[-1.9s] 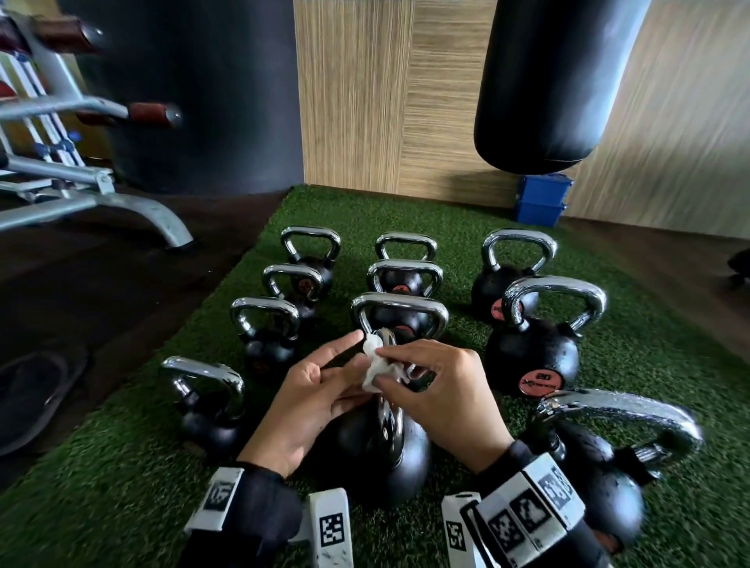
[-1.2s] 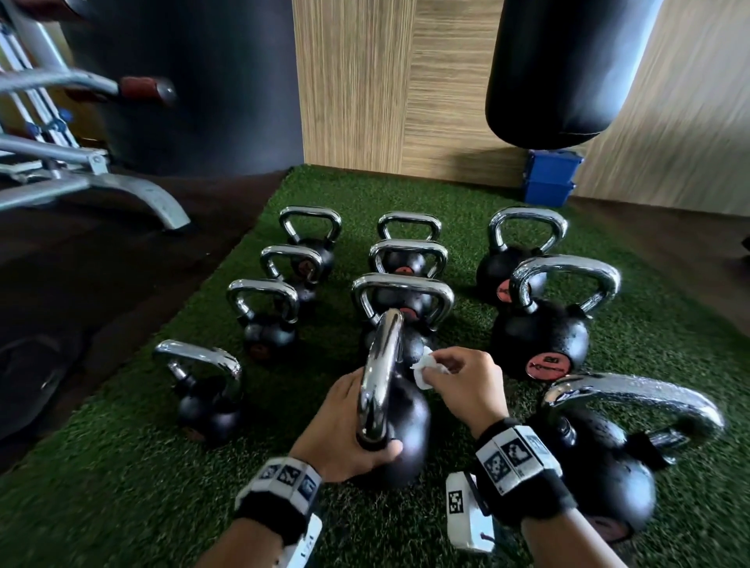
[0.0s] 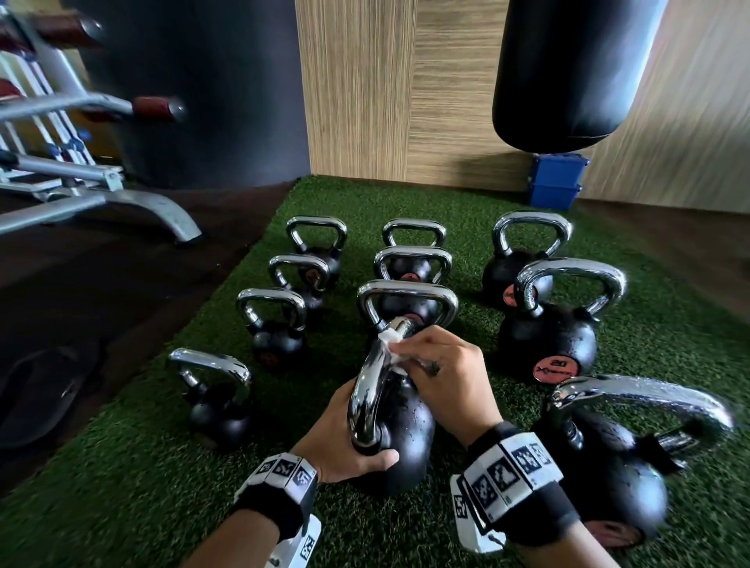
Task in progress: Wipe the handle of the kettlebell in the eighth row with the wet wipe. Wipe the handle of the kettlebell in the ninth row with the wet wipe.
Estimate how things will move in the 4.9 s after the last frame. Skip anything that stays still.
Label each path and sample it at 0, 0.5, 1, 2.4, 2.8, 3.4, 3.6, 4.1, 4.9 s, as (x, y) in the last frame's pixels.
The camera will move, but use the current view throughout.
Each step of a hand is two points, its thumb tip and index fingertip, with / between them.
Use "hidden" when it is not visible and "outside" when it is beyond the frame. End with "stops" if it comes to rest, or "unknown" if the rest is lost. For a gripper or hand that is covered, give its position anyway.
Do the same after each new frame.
white wet wipe: (391, 344) (383, 389) (381, 433) (395, 372) hidden hidden hidden (418, 356) (450, 409)
left hand: (398, 454)/(374, 371) (398, 446)/(399, 380) (393, 447)/(377, 439) (393, 446)/(394, 375) (398, 456)/(379, 374) (400, 465)/(400, 404) (384, 457)/(370, 348) (366, 404)/(396, 329) (398, 381)/(432, 330)
right hand: (401, 361)/(394, 345) (380, 396)/(383, 382) (374, 449)/(386, 438) (380, 383)/(385, 369) (396, 358)/(410, 355) (400, 343)/(417, 349) (393, 354)/(419, 349) (418, 350)/(405, 322) (446, 417)/(440, 392)

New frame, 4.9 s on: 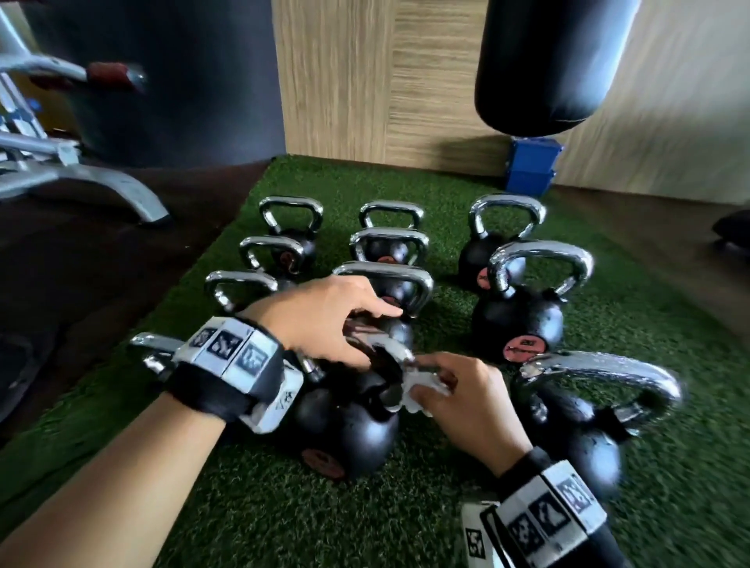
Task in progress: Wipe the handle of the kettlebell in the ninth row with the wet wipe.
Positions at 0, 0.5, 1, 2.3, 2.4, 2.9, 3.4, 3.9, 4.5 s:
white wet wipe: (420, 388) (665, 362) (646, 372) (641, 462) (632, 441) (652, 380) (650, 363) (570, 357) (507, 404)
black kettlebell with chrome handle: (580, 431) (580, 431) (583, 440) (598, 441) (598, 441) (598, 441) (586, 449) (559, 438) (555, 436)
left hand: (368, 361)/(402, 311) (530, 447)/(492, 385) (574, 426)/(555, 405) (571, 442)/(546, 468) (608, 408)/(599, 441) (633, 370)/(644, 358) (652, 364)/(652, 370) (562, 354)/(561, 346) (506, 405)/(509, 395)
right hand: (416, 395)/(409, 371) (668, 370)/(654, 349) (646, 368)/(632, 352) (644, 462)/(637, 457) (644, 448)/(639, 425) (675, 404)/(693, 357) (606, 414)/(610, 416) stops

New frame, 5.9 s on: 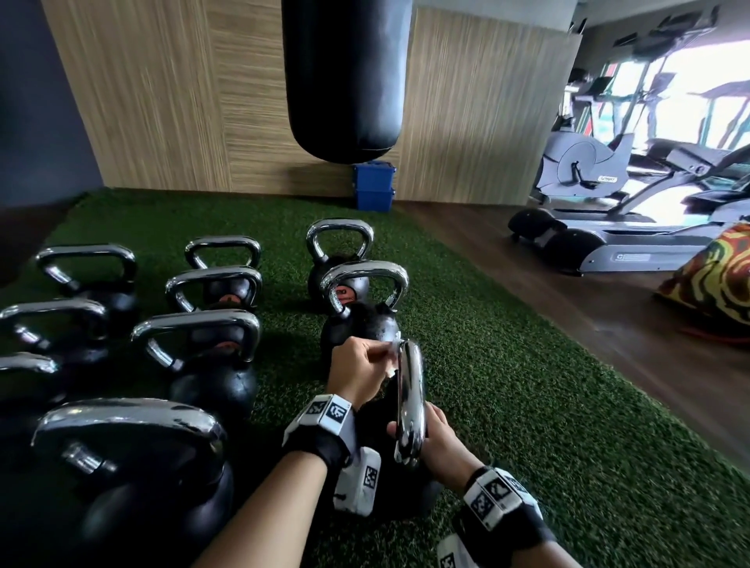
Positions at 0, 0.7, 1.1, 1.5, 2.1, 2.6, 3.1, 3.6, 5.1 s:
white wet wipe: (391, 363) (397, 390) (396, 440) (386, 460) (383, 374) (441, 373) (450, 390) (422, 386) (404, 433)
left hand: (405, 344)/(399, 355) (399, 396)/(392, 388) (399, 453)/(392, 437) (391, 467)/(394, 454) (372, 371)/(376, 361) (377, 405)/(391, 365) (427, 472)/(394, 396) (409, 481)/(410, 398) (412, 489)/(400, 398)
right hand: (389, 431)/(405, 406) (391, 430)/(408, 396) (395, 437)/(408, 398) (392, 438)/(401, 410) (387, 397)/(385, 345) (438, 389)/(442, 361) (447, 404)/(454, 383) (417, 389)/(420, 385) (398, 453)/(408, 428)

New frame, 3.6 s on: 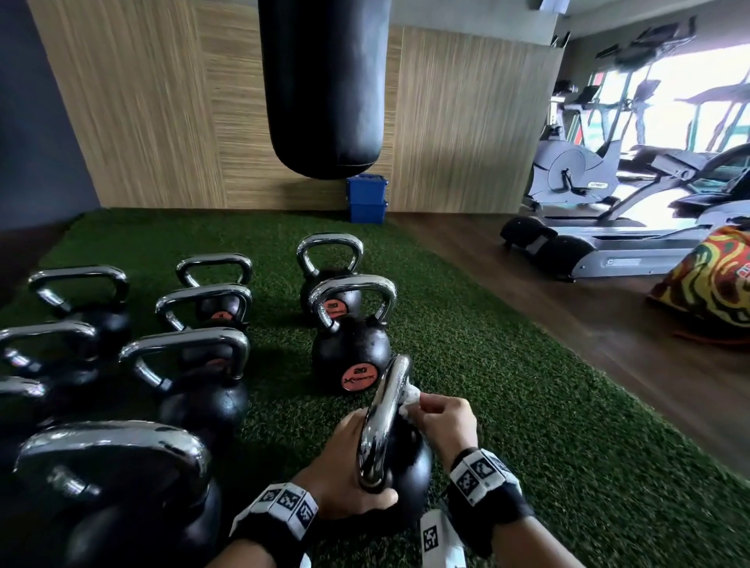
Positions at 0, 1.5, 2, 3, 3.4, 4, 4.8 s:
white wet wipe: (409, 398) (385, 448) (384, 472) (397, 413) (406, 402) (410, 379) hidden
left hand: (395, 496)/(393, 412) (398, 504)/(384, 412) (397, 504)/(384, 415) (401, 498)/(388, 406) (401, 499)/(390, 401) (400, 502)/(391, 426) (391, 452)/(388, 403)
right hand: (404, 402)/(407, 397) (380, 468)/(389, 442) (379, 484)/(379, 482) (390, 424)/(380, 415) (382, 417)/(403, 405) (407, 386)/(410, 391) (396, 377)/(389, 365)

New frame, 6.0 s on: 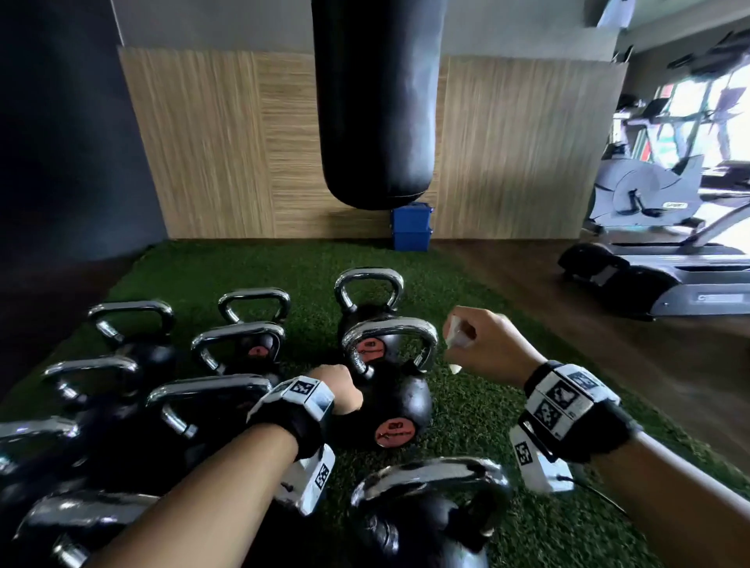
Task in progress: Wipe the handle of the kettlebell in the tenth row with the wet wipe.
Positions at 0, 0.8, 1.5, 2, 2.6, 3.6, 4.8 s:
white wet wipe: (455, 340) (417, 309) (402, 317) (428, 325) (438, 358) (398, 305) (339, 359)
black kettlebell with chrome handle: (389, 386) (392, 383) (392, 384) (394, 385) (394, 385) (404, 337) (389, 384)
left hand: (353, 404)/(342, 398) (379, 370)/(367, 366) (380, 370)/(367, 365) (379, 370)/(368, 365) (381, 366)/(363, 365) (392, 292)/(396, 288) (332, 353)/(334, 347)
right hand: (449, 356)/(454, 347) (413, 315)/(405, 305) (416, 318)/(404, 317) (428, 323)/(424, 319) (436, 355)/(436, 356) (396, 304)/(410, 286) (412, 373)/(417, 368)

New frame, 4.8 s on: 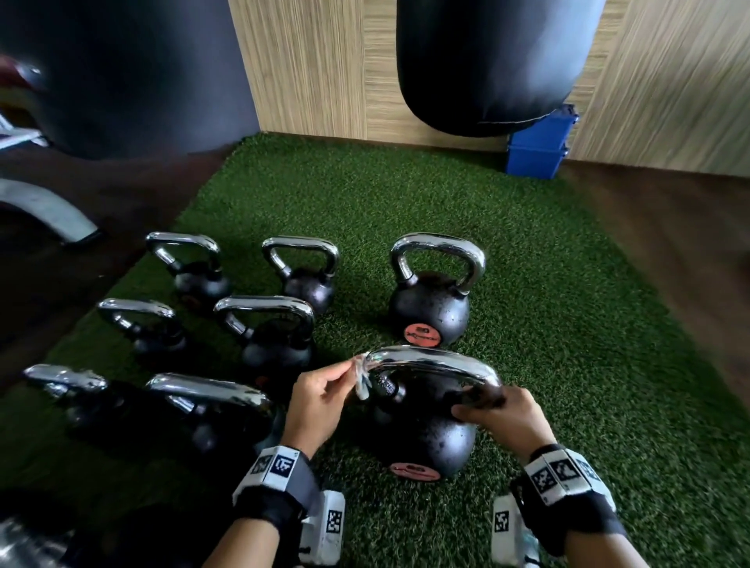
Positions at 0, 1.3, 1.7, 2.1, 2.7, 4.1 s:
white wet wipe: (361, 377) hidden hidden (436, 328) (409, 392) (442, 333)
left hand: (354, 368)/(360, 357) (413, 360)/(413, 374) (434, 332)/(438, 325) (432, 329)/(435, 313) (406, 399)/(407, 386) (419, 334)/(429, 337)
right hand: (454, 416)/(464, 407) (432, 402)/(450, 374) (432, 402)/(457, 375) (431, 403)/(457, 375) (432, 403)/(456, 374) (440, 349)/(443, 336)

